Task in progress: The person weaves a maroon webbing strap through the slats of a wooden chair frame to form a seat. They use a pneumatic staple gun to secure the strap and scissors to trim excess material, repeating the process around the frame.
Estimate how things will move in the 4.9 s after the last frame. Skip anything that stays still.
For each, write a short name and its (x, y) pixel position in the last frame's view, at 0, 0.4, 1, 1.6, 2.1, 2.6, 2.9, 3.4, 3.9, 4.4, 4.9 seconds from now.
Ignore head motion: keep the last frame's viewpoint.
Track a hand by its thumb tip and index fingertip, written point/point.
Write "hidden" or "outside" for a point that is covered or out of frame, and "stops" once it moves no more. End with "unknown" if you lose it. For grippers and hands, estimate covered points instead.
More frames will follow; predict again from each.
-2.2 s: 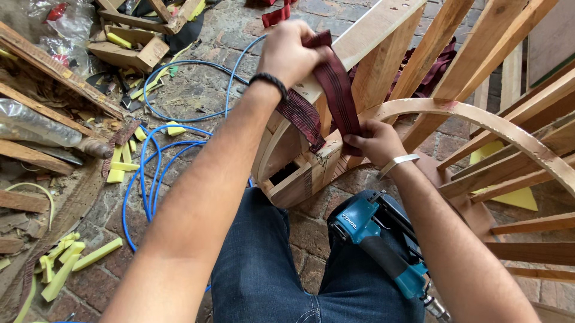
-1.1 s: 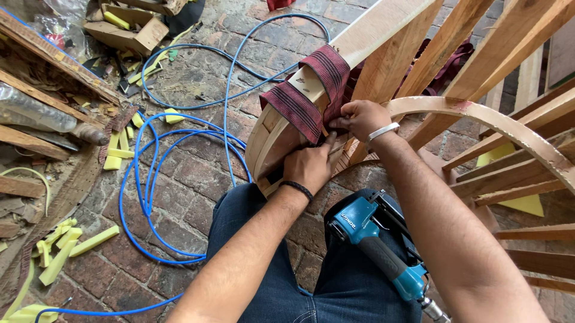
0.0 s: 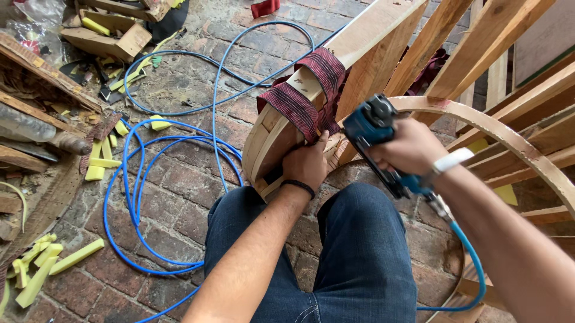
maroon webbing strap: (323, 76) (326, 76) (330, 74) (330, 75) (330, 74) (303, 112) (302, 119) (308, 116) (317, 13) (339, 85) (336, 80)
teal pneumatic staple gun: (382, 144) (371, 132) (373, 131) (367, 133) (365, 132) (388, 128) (395, 128) (395, 126) (395, 130) (406, 149) (401, 95)
left hand: (321, 155)/(326, 133) (322, 158)/(328, 133) (329, 156)/(332, 134) (329, 153)/(330, 148) (330, 154)/(330, 149) (330, 153)/(329, 151) (329, 152)/(323, 151) (358, 110)/(367, 111) (360, 12)/(356, 4) (332, 46)/(333, 62) (328, 47)/(333, 62)
right hand: (374, 155)/(376, 154) (360, 139)/(366, 142) (360, 136)/(368, 140) (357, 139)/(363, 141) (358, 139)/(366, 142) (376, 133)/(381, 136) (384, 134)/(390, 138) (386, 133)/(394, 138) (393, 136)/(401, 143) (391, 153)/(401, 157) (378, 106)/(388, 112)

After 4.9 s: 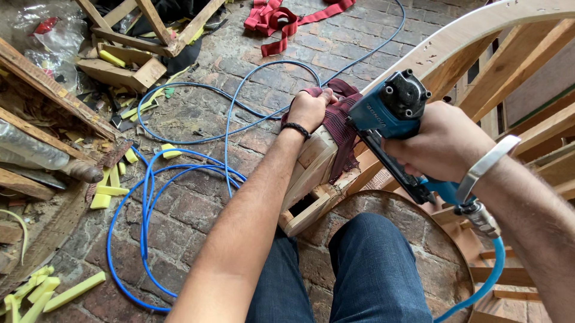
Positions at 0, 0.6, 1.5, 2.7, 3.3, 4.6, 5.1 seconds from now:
maroon webbing strap: (338, 117) (337, 106) (347, 131) (398, 135) (367, 132) (368, 136) (374, 130)
teal pneumatic staple gun: (402, 135) (385, 138) (406, 151) (408, 156) (412, 159) (456, 136) (477, 177)
left hand: (331, 90)/(336, 103) (330, 89)/(334, 101) (402, 176)/(416, 165) (421, 96)/(422, 89) (367, 105)/(368, 101) (375, 111)/(372, 100) (376, 110)/(372, 101)
right hand: (386, 146)/(394, 151) (373, 161)/(383, 159) (402, 164)/(407, 165) (415, 175)/(423, 171) (419, 177)/(428, 176) (431, 155)/(446, 164) (449, 191)/(461, 190)

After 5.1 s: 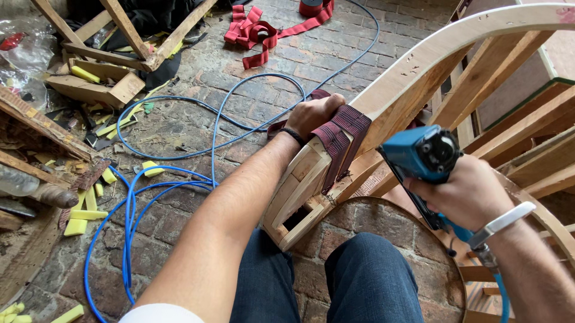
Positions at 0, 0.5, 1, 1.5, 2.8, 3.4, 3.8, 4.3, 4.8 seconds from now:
maroon webbing strap: (341, 130) (319, 125) (336, 119) (340, 113) (315, 98) (316, 97) (316, 99) (316, 100) (339, 110)
teal pneumatic staple gun: (429, 170) (369, 209) hidden hidden hidden hidden hidden hidden hidden
left hand: (342, 111)/(338, 103) (325, 102)/(324, 97) (340, 80)/(345, 65) (335, 107)/(337, 84) (310, 110)/(311, 80) (314, 110)/(314, 82) (315, 109)/(315, 82) (314, 110)/(307, 84) (314, 106)/(304, 81)
right hand: (406, 184)/(417, 183) (373, 227)/(374, 214) (348, 268)/(346, 261) (358, 261)/(355, 259) (325, 96)/(334, 94) (321, 107)/(336, 97) (323, 105)/(334, 101) (324, 108)/(334, 100) (334, 151)/(372, 111)

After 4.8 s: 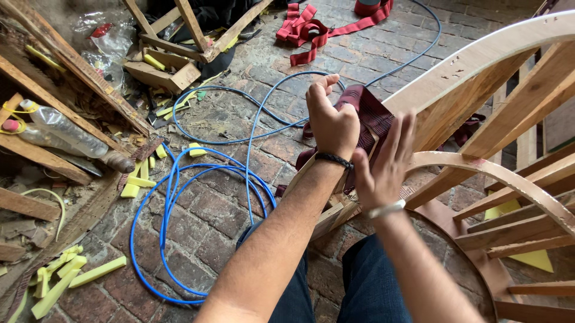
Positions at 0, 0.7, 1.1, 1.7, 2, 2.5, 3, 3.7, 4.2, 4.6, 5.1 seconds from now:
maroon webbing strap: (368, 112) (374, 114) (384, 119) (364, 123) (362, 126) (359, 132) (358, 128) (375, 122) (406, 141) stops
left hand: (343, 106)/(336, 79) (350, 95)/(349, 80) (359, 95)/(362, 83) (345, 92)/(351, 85) (350, 96)/(356, 89) (353, 97)/(357, 93) (350, 93)/(354, 89) (358, 89)/(365, 86) (370, 133)/(374, 131) outside outside
right hand: (358, 152)/(403, 114) (377, 147)/(394, 139) (357, 165)/(381, 154) (333, 178)/(373, 156) (325, 178)/(374, 153) (334, 179)/(375, 156) (350, 171)/(371, 154) (351, 170)/(368, 158) (423, 194)/(414, 184) outside/(551, 124) outside

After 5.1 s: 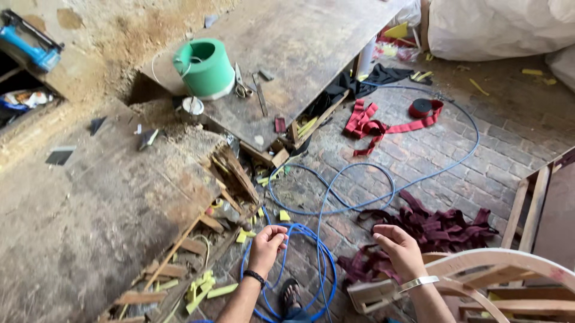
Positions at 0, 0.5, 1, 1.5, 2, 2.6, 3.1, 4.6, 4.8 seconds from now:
large brass-handled scissors: hidden (396, 13) (396, 13) (396, 13) (396, 13) (389, 26) (386, 28) (355, 83) (332, 117)
left hand: (282, 234)/(286, 232) (301, 180)/(305, 180) (339, 126)/(342, 126) (346, 85)/(348, 86) (361, 35)/(362, 35) (365, 26)/(364, 29) (363, 35)/(363, 36) (426, 126)/(418, 130) (409, 151)/(404, 154)
right hand: (379, 235)/(377, 227) (388, 172)/(387, 170) (415, 111)/(413, 110) (407, 67)/(404, 68) (407, 21)/(405, 20) (396, 31)/(399, 27) (391, 34)/(395, 34) (374, 66)/(370, 68) (349, 97)/(342, 97)

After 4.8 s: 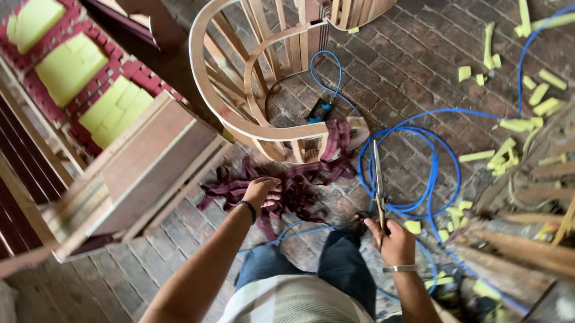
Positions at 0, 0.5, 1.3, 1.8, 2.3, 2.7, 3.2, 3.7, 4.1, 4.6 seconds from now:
maroon webbing strap: (337, 142) (337, 142) (312, 141) (316, 138) (308, 140) (315, 143) (317, 139) (318, 134) (316, 126) (309, 114)
large brass-handled scissors: (380, 196) (355, 128) (355, 126) (339, 123) (347, 126) (343, 126) (334, 127) (349, 120) (438, 116) outside
left hand: (276, 180)/(280, 180) (302, 154)/(306, 154) (323, 131)/(324, 132) (325, 127)/(325, 127) (308, 135)/(296, 142) (312, 140)/(311, 143) (317, 129)/(319, 134) (323, 124)/(326, 126) (326, 113)/(325, 120) (319, 110)/(322, 116)
right hand: (367, 222)/(375, 231) (363, 145)/(376, 145) (368, 123)/(374, 119) (350, 123)/(359, 119) (360, 124)/(368, 120) (357, 127)/(362, 121) (350, 124)/(354, 120) (352, 133)/(362, 133) (423, 133)/(431, 139) outside/(569, 241)

